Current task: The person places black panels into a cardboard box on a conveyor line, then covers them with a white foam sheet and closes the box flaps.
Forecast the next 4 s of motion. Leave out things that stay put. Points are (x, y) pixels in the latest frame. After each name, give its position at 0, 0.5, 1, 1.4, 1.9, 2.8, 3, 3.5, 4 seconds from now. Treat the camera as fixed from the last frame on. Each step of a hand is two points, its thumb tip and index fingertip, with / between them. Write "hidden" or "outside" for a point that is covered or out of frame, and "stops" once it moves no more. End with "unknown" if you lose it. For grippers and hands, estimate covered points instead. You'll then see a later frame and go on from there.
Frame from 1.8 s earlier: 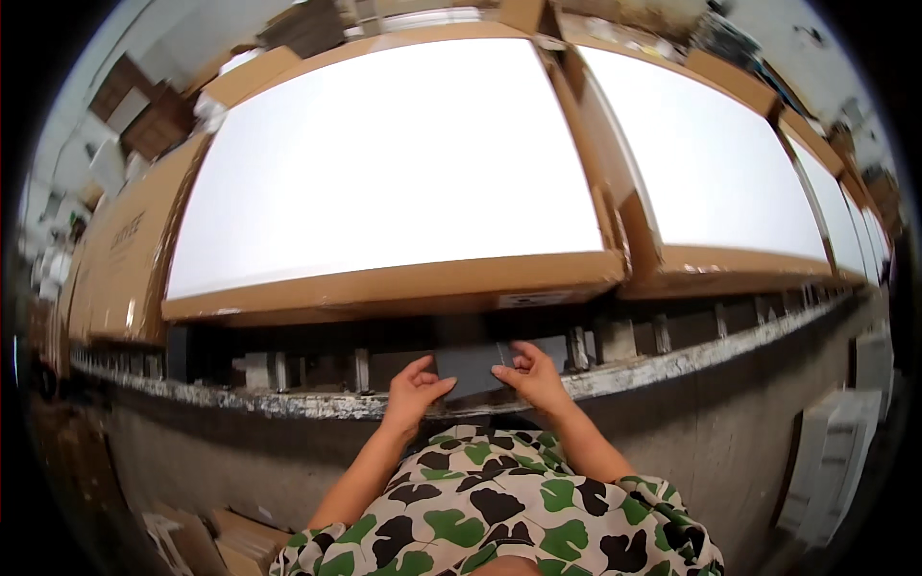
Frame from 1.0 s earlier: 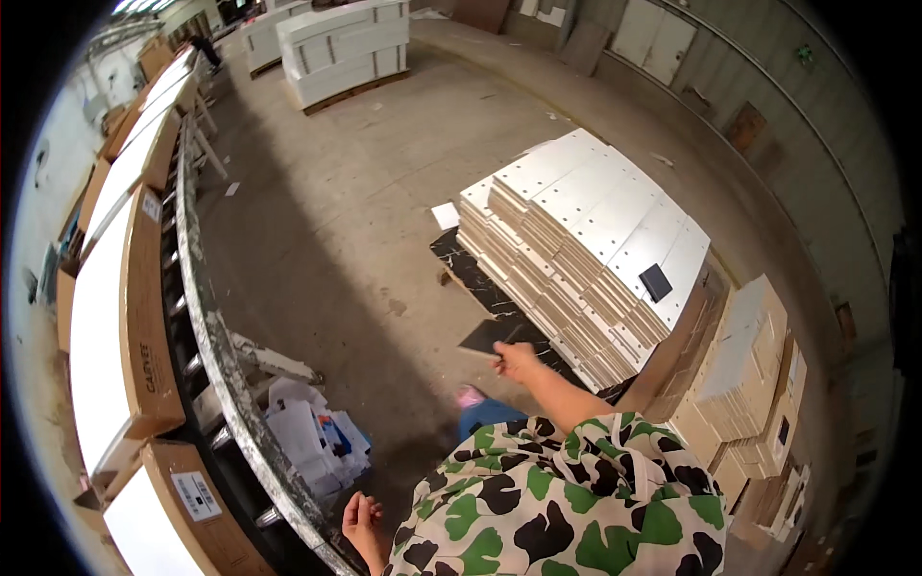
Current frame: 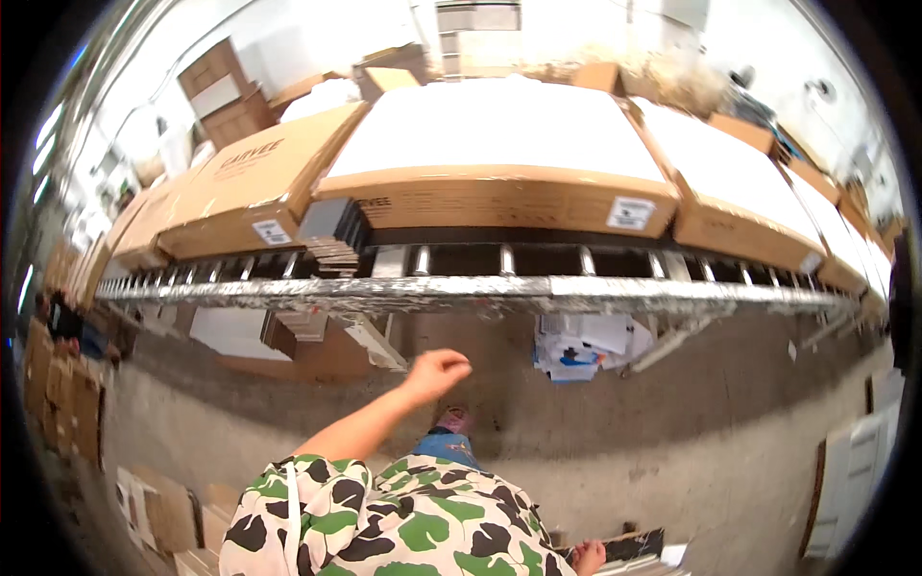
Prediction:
stack of small black panels: (334, 235) (334, 235) (327, 246) (472, 287) (709, 324) (805, 292) (812, 287) (810, 276) (820, 252)
left hand: (466, 369)/(465, 364) (271, 234)/(292, 255) (294, 231)/(316, 235) (431, 269)/(445, 286) (689, 299)/(689, 324) (796, 284)/(788, 290) (802, 280)/(793, 288) (800, 271)/(792, 280) (790, 243)/(787, 237)
right hand: (587, 542)/(588, 541) (394, 252)/(396, 271) (347, 224)/(367, 247) (501, 262)/(503, 277) (733, 324)/(718, 322) (814, 296)/(803, 296) (818, 289)/(808, 290) (811, 275)/(803, 279) (799, 234)/(795, 232)

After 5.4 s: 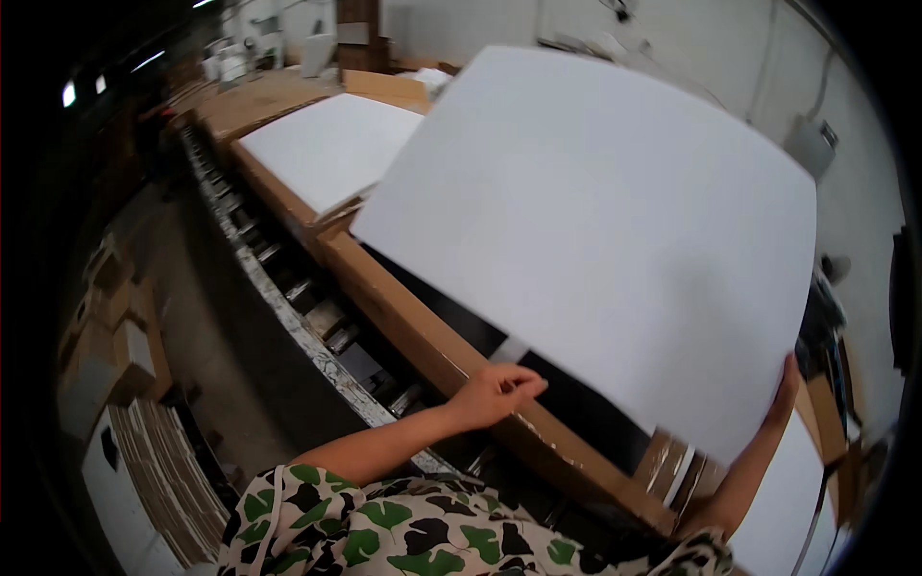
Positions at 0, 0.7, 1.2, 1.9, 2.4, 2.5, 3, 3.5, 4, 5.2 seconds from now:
large white foam sheet: (598, 238) (377, 182) (380, 191) stops
long narrow cardboard box: (666, 468) (666, 468) (666, 468) (666, 468) (666, 468) (721, 408) (721, 405) (651, 373) (576, 341) (576, 341)
left hand: (537, 387)/(538, 382) (340, 303)/(349, 297) (371, 326)/(405, 361) (607, 508)/(623, 501) (635, 460)/(627, 434) (664, 434)/(643, 431) (704, 439)/(685, 434) (586, 434)/(589, 404) (499, 349)/(493, 342) (491, 351)/(485, 347)
right hand: (790, 352)/(772, 338) (588, 352)/(594, 335) (636, 496)/(653, 447) (620, 501)/(628, 439) (664, 483)/(684, 432) (703, 447)/(733, 406) (728, 421)/(704, 419) (653, 410)/(637, 400) (669, 368)/(664, 372) (679, 380)/(686, 378)

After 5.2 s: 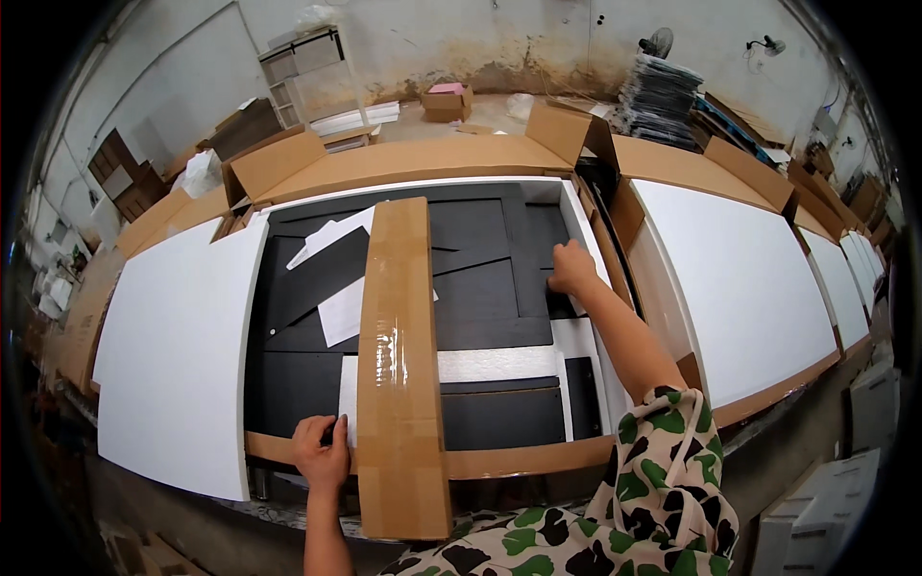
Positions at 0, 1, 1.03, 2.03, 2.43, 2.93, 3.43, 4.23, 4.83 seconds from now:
small black square panel: (559, 298) (560, 303) (558, 303) (544, 289) (561, 258) (531, 379) (519, 377) (522, 382) (522, 387)
small black square panel: hidden hidden hidden hidden hidden hidden (672, 459) (559, 273) (543, 290)
left hand: (340, 421)/(333, 422) (300, 400)/(299, 402) (307, 389)/(306, 389) (546, 342)/(521, 338) (546, 341)/(521, 338) (514, 336)/(511, 313) (499, 412)/(506, 373) (503, 419)/(509, 378) (501, 424)/(509, 383)
right hand: (559, 274)/(567, 265) (555, 285)/(559, 285) (554, 286)/(557, 285) (555, 284)/(556, 288) (577, 255)/(580, 247) (570, 342)/(563, 339) (646, 477)/(698, 442) (550, 298)/(571, 261) (538, 290)/(553, 270)

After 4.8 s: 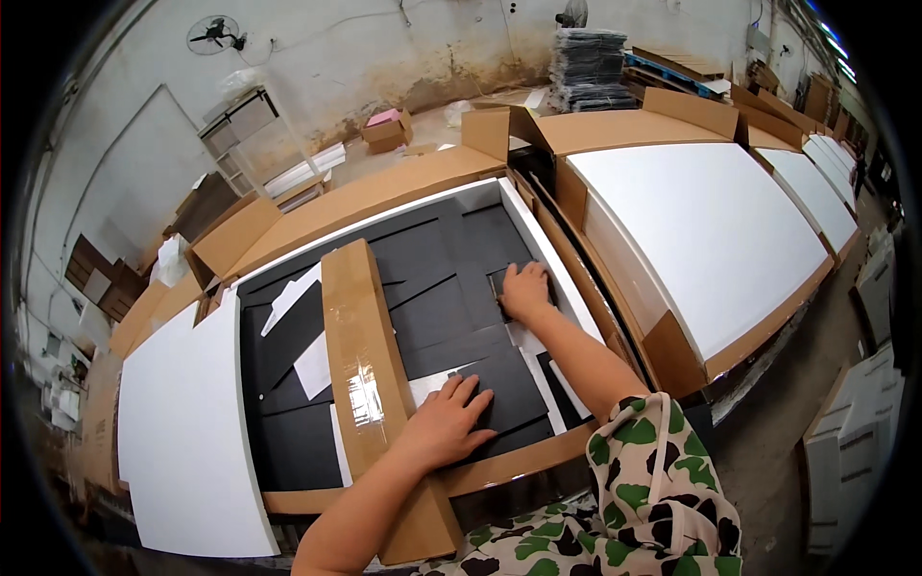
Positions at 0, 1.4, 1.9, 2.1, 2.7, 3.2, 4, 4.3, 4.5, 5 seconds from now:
long narrow cardboard box: (372, 396) (372, 396) (372, 396) (372, 396) (375, 405) (485, 361) (526, 316) (523, 329) stops
small black square panel: (498, 395) (502, 393) (500, 395) (501, 393) (488, 402) (488, 402) (488, 402) (500, 395) (482, 402) (500, 518)
small white foam strip: (571, 389) (528, 267) (528, 272) (529, 289) (529, 289) hidden hidden hidden hidden hidden
left hand: (488, 434)/(487, 393) (495, 431)/(491, 394) (497, 433)/(492, 397) (494, 429)/(489, 397) (356, 414)/(366, 410) (487, 367)/(459, 331) (451, 383)/(449, 373) (516, 438)/(494, 368) (498, 433)/(480, 365) (485, 552)/(500, 463)
right hand: (504, 293)/(515, 269) (536, 289)/(539, 283) (537, 290)/(537, 290) (522, 333)/(525, 323) (410, 470)/(417, 429) (548, 400)/(537, 359) (577, 311)/(569, 299) (617, 277)/(619, 254) (570, 374)/(555, 334) (587, 416)/(570, 390)

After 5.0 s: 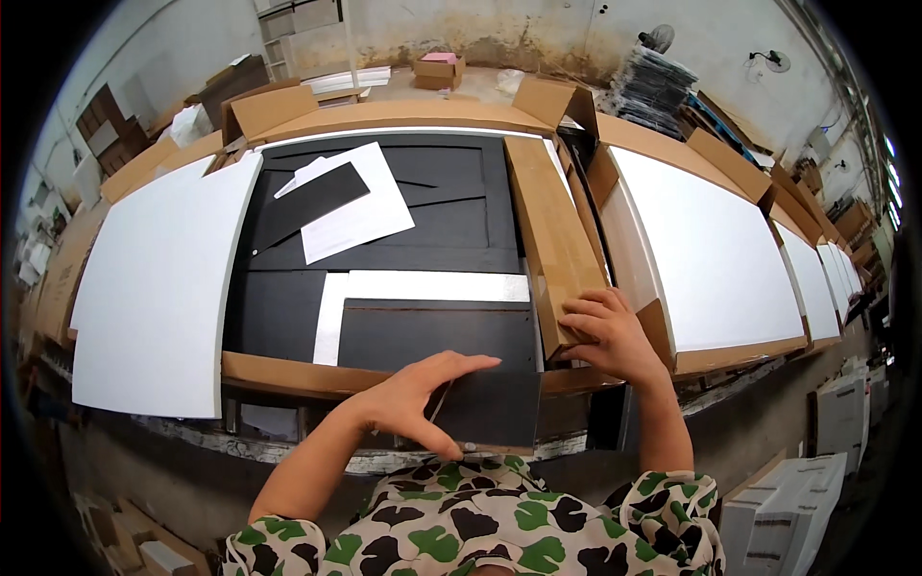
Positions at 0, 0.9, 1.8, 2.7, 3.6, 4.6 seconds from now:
small black square panel: (487, 409) (423, 324) (412, 321) (412, 321) (412, 321) (397, 313)
left hand: (454, 450)/(492, 361) (419, 357)/(407, 295) (542, 361)/(541, 351) (548, 337)/(546, 313) (541, 354)/(530, 349) (378, 327)/(355, 286)
right hand: (573, 352)/(567, 320) (543, 340)/(533, 311) (586, 340)/(573, 331) (571, 318)/(591, 280) (547, 320)/(585, 289) (447, 348)/(457, 315)

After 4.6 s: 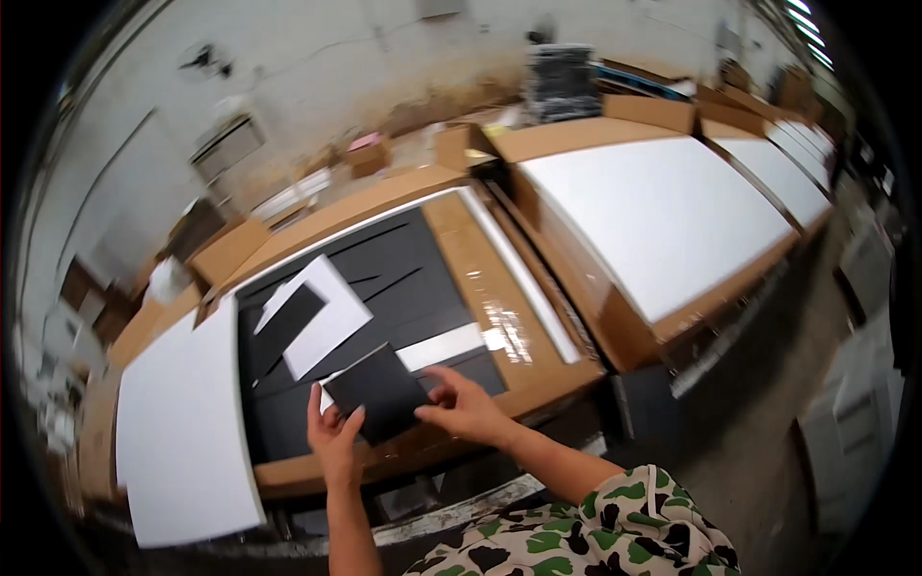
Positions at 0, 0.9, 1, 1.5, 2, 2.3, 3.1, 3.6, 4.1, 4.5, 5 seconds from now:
large white foam sheet: (184, 429) (184, 429) (184, 429) (184, 429) (184, 429) (184, 429) (231, 439) (346, 327) (377, 330) (370, 337) (435, 338)
small black square panel: (377, 395) outside outside hidden hidden hidden hidden hidden hidden hidden hidden
left hand: (364, 411)/(337, 385) outside outside outside outside outside (289, 536)/(279, 515) (425, 417)/(416, 411) (454, 444)/(433, 435) (450, 443)/(413, 424) (554, 461)/(543, 442)
right hand: (426, 410)/(427, 379) outside outside unknown

